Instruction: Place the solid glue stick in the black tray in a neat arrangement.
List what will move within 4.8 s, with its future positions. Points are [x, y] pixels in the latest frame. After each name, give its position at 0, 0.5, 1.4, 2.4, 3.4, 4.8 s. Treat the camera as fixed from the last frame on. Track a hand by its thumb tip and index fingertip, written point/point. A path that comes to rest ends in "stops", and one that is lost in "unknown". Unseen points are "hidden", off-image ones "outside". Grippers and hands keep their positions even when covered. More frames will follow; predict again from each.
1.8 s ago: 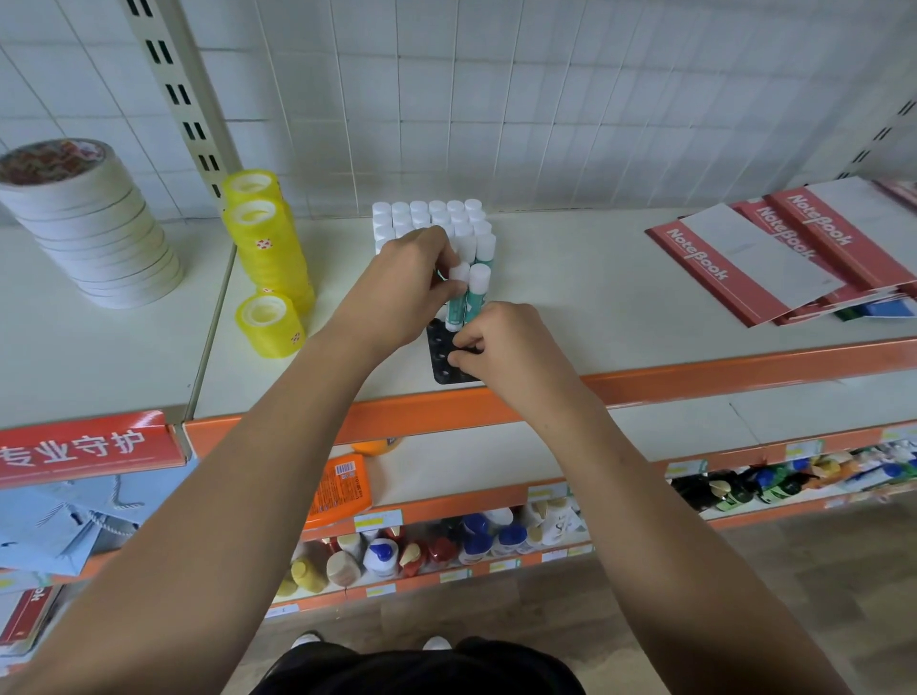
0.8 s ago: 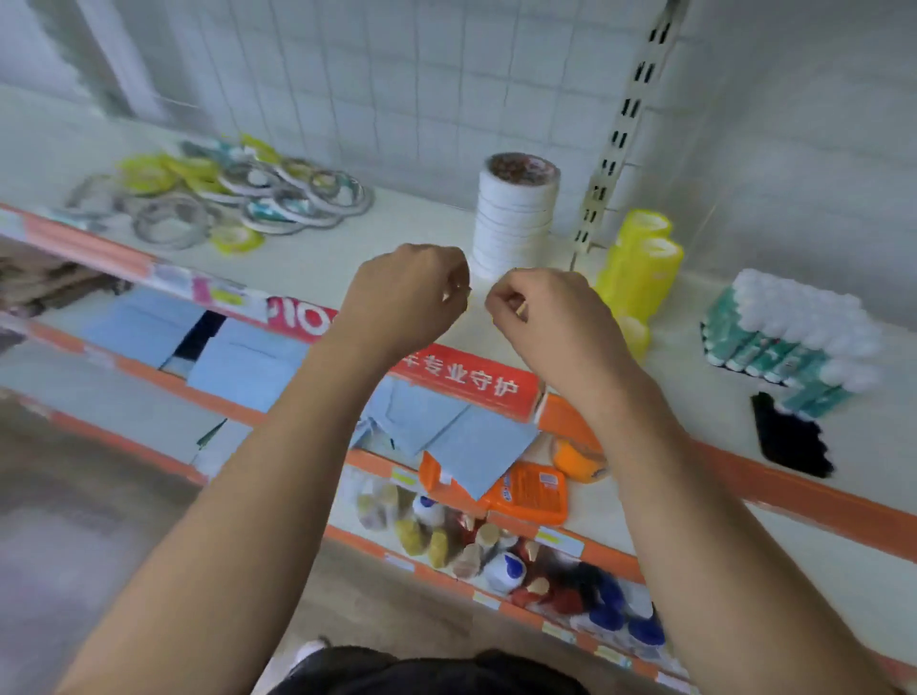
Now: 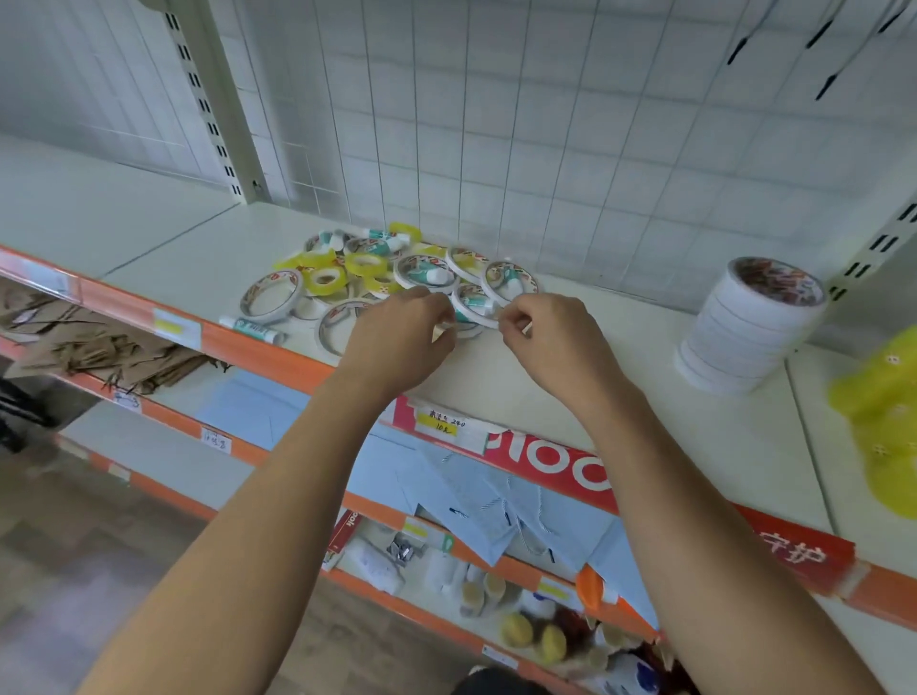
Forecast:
green and white glue stick: hidden [501, 264] [508, 279] outside outside outside
green and white glue stick: [430, 274] [435, 271] [443, 266] outside outside outside
left hand: [448, 326]/[448, 317] [439, 269]/[442, 260] [441, 272]/[448, 262] outside outside outside
right hand: [510, 318]/[503, 323] [520, 278]/[516, 285] [517, 286]/[530, 283] outside outside outside

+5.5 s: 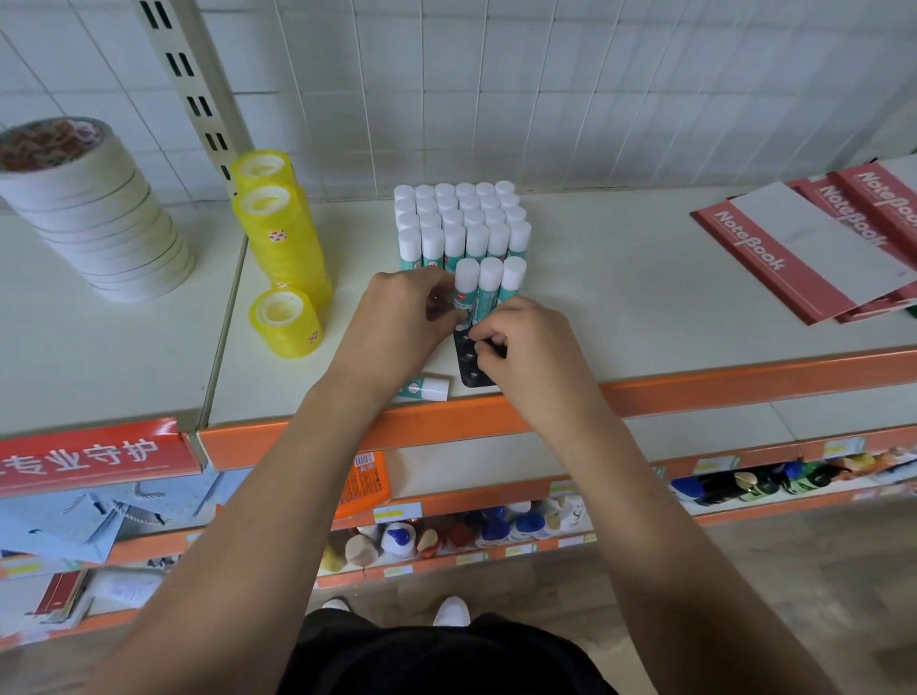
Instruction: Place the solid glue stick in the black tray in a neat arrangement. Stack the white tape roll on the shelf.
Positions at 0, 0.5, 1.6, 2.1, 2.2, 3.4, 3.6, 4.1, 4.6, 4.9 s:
green and white glue stick: [421, 388] [417, 383] [525, 300] [511, 309] [512, 310] hidden hidden hidden hidden hidden
left hand: [461, 313]/[452, 300] [444, 388]/[441, 372] [491, 354]/[496, 350] [489, 354]/[496, 348] [489, 355]/[497, 348] outside outside outside outside outside
right hand: [485, 344]/[473, 334] [485, 348]/[474, 332] [545, 285]/[546, 283] [527, 293]/[527, 288] [524, 293]/[525, 288] outside outside outside outside outside

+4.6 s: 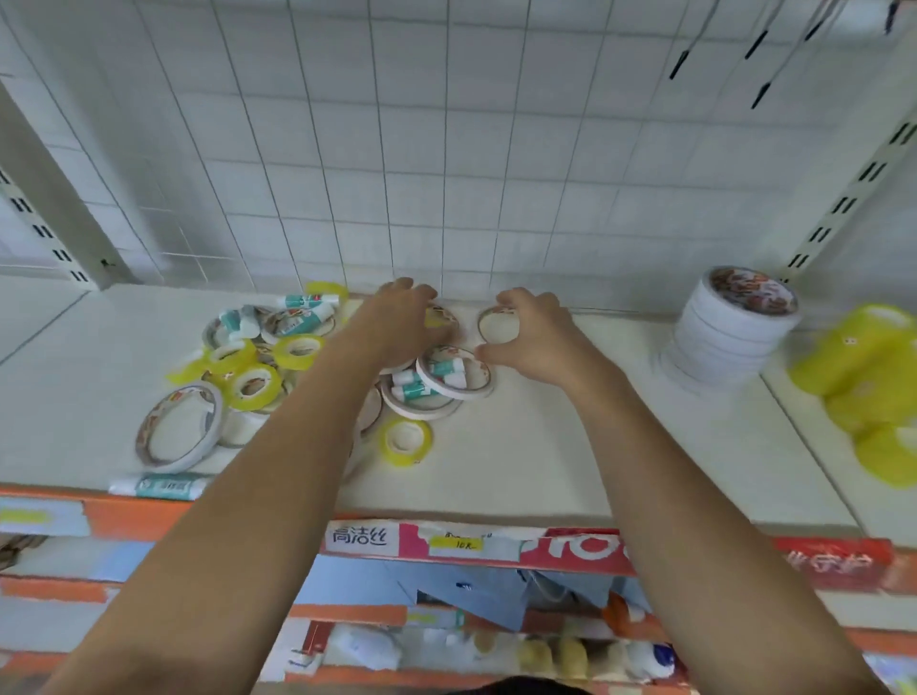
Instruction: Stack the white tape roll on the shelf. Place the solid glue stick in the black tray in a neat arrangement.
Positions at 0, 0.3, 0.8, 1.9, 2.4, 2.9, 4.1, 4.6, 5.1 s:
white tape roll: [502, 327] [517, 348] [649, 420] [740, 453] [727, 452] [732, 449] stops
white tape roll: [436, 321] [445, 323] [572, 380] [728, 445] [723, 442] [729, 439] stops
green and white glue stick: [446, 368] [446, 368] [446, 368] [446, 368] [446, 368] [446, 368] [446, 368] [446, 364] [509, 359]
green and white glue stick: [424, 385] [424, 385] [424, 385] [424, 385] [424, 385] [424, 385] [424, 385] [424, 385] [454, 377]
left hand: [454, 330]/[432, 294] [469, 332]/[435, 306] [607, 401]/[556, 349] [788, 497]/[723, 404] [735, 496]/[664, 444] [727, 484]/[690, 454] [395, 379]/[394, 358] [409, 364]/[414, 347] [459, 380]/[465, 366]
right hand: [472, 352]/[498, 297] [486, 374]/[520, 316] [610, 447]/[666, 390] [788, 484]/[794, 451] [738, 499]/[765, 463] [743, 495]/[763, 465] [467, 383]/[460, 380] [453, 367]/[445, 353] [512, 360]/[509, 352]

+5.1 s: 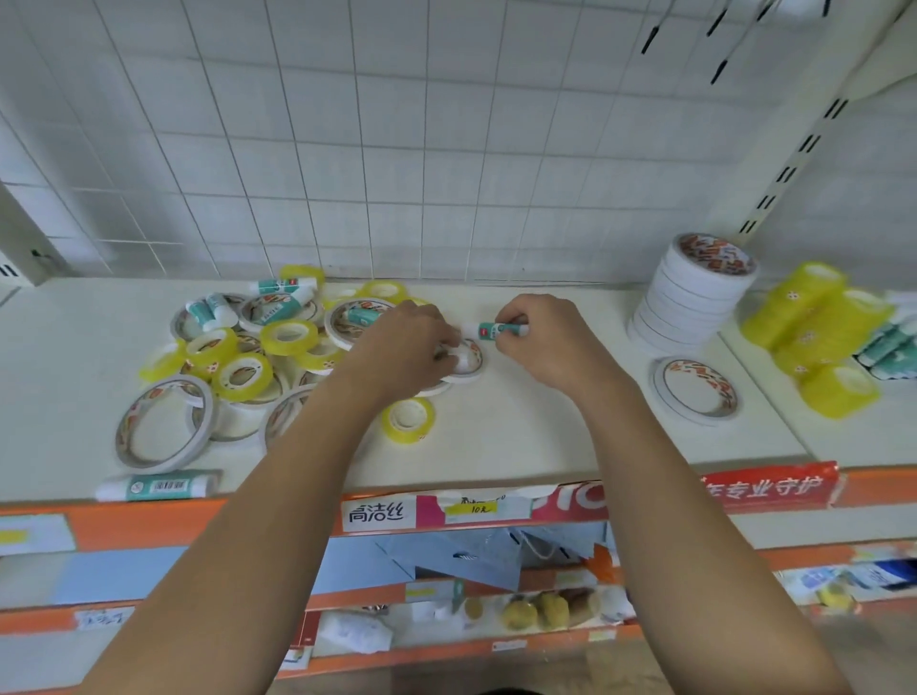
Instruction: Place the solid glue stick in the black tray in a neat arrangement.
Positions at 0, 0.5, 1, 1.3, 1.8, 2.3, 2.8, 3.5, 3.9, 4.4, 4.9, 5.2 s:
green and white glue stick: [500, 331] [610, 347] [892, 428] outside outside outside outside outside outside outside stops
green and white glue stick: [447, 353] [555, 337] [798, 430] [907, 444] [911, 439] [903, 450] [903, 450] [903, 450] [903, 450] [902, 440] outside outside
left hand: [456, 354]/[458, 340] [565, 341]/[561, 326] [844, 436]/[839, 416] outside outside outside outside outside outside outside outside outside
right hand: [506, 330]/[500, 324] [619, 355]/[608, 340] [904, 445]/[885, 417] outside outside outside outside outside outside outside outside outside

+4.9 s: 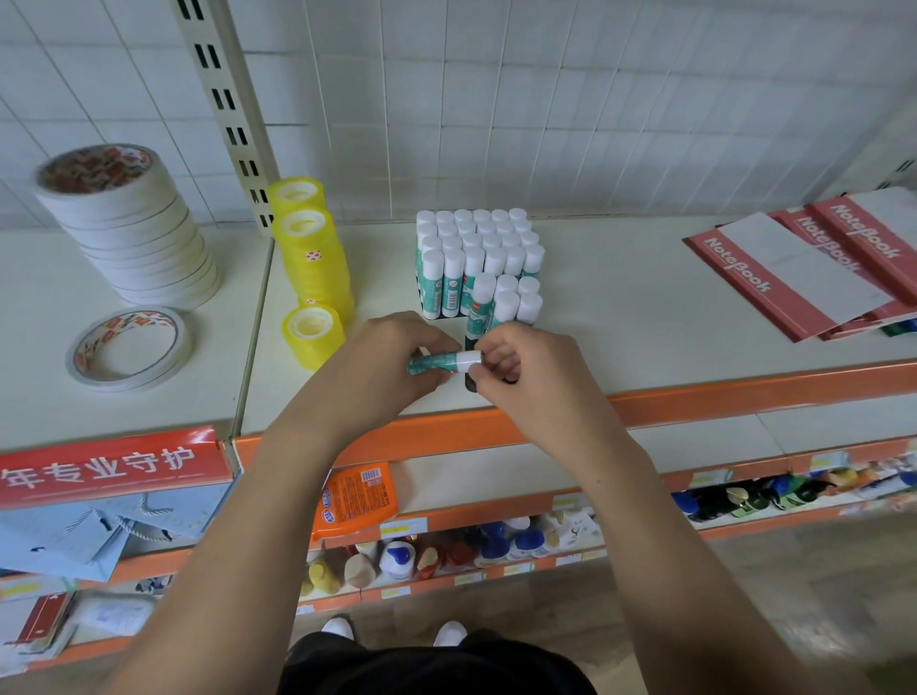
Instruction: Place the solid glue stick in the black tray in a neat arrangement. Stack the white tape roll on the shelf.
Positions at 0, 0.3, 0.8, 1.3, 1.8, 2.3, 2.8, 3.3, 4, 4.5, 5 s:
green and white glue stick: [444, 363] [453, 354] [481, 315] [481, 322] [484, 321] [485, 302] hidden hidden hidden hidden hidden
left hand: [448, 372]/[463, 354] [460, 364]/[464, 341] [482, 323]/[484, 291] [479, 322]/[470, 303] [484, 329]/[473, 300] [411, 331]/[407, 332] outside outside outside outside outside
right hand: [475, 367]/[477, 352] [473, 377]/[476, 349] [496, 383]/[487, 368] [497, 378]/[488, 371] [506, 378]/[493, 374] [437, 356]/[425, 349] outside outside outside outside outside

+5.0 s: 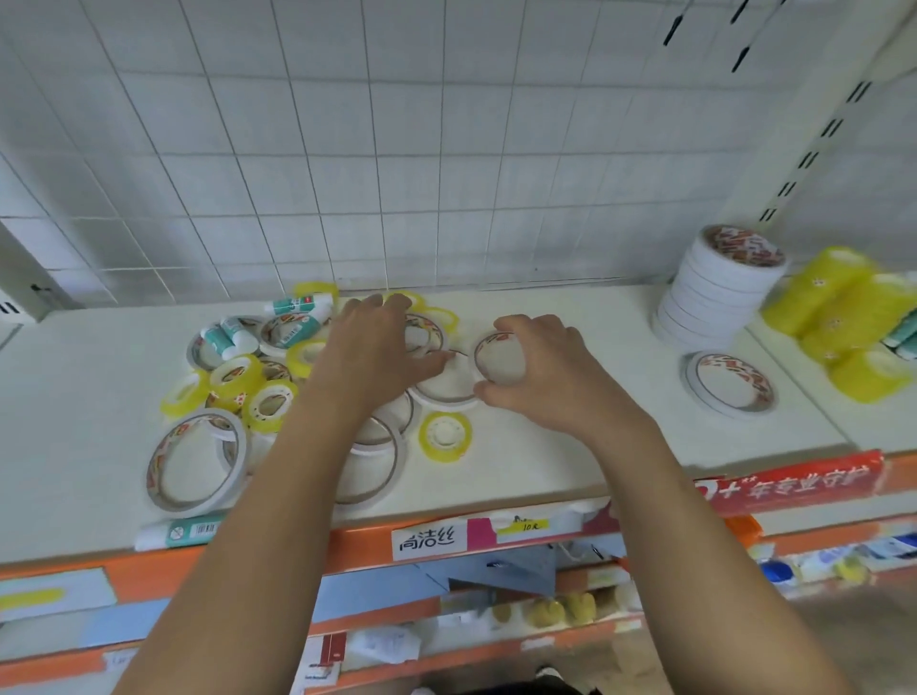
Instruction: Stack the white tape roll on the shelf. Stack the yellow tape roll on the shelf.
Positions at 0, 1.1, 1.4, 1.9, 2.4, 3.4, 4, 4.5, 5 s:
white tape roll: [506, 358] [732, 368] [741, 382] [742, 385] [749, 382] hidden [748, 379] stops
white tape roll: [414, 335] [718, 348] [762, 363] [769, 374] [765, 373] hidden [753, 373] stops
left hand: [452, 354]/[407, 312] [754, 369]/[690, 336] [789, 380]/[725, 349] [787, 390]/[726, 346] [769, 413]/[720, 371] [654, 379]/[624, 368] [469, 429]/[436, 408] [478, 448]/[443, 448] [473, 466]/[449, 424]
right hand: [477, 383]/[497, 318] [714, 398]/[744, 340] [739, 425]/[757, 365] [756, 429]/[754, 377] [761, 428]/[752, 381] [679, 373]/[667, 341] [473, 399]/[463, 381] [464, 391]/[459, 375] [457, 373]/[454, 361]

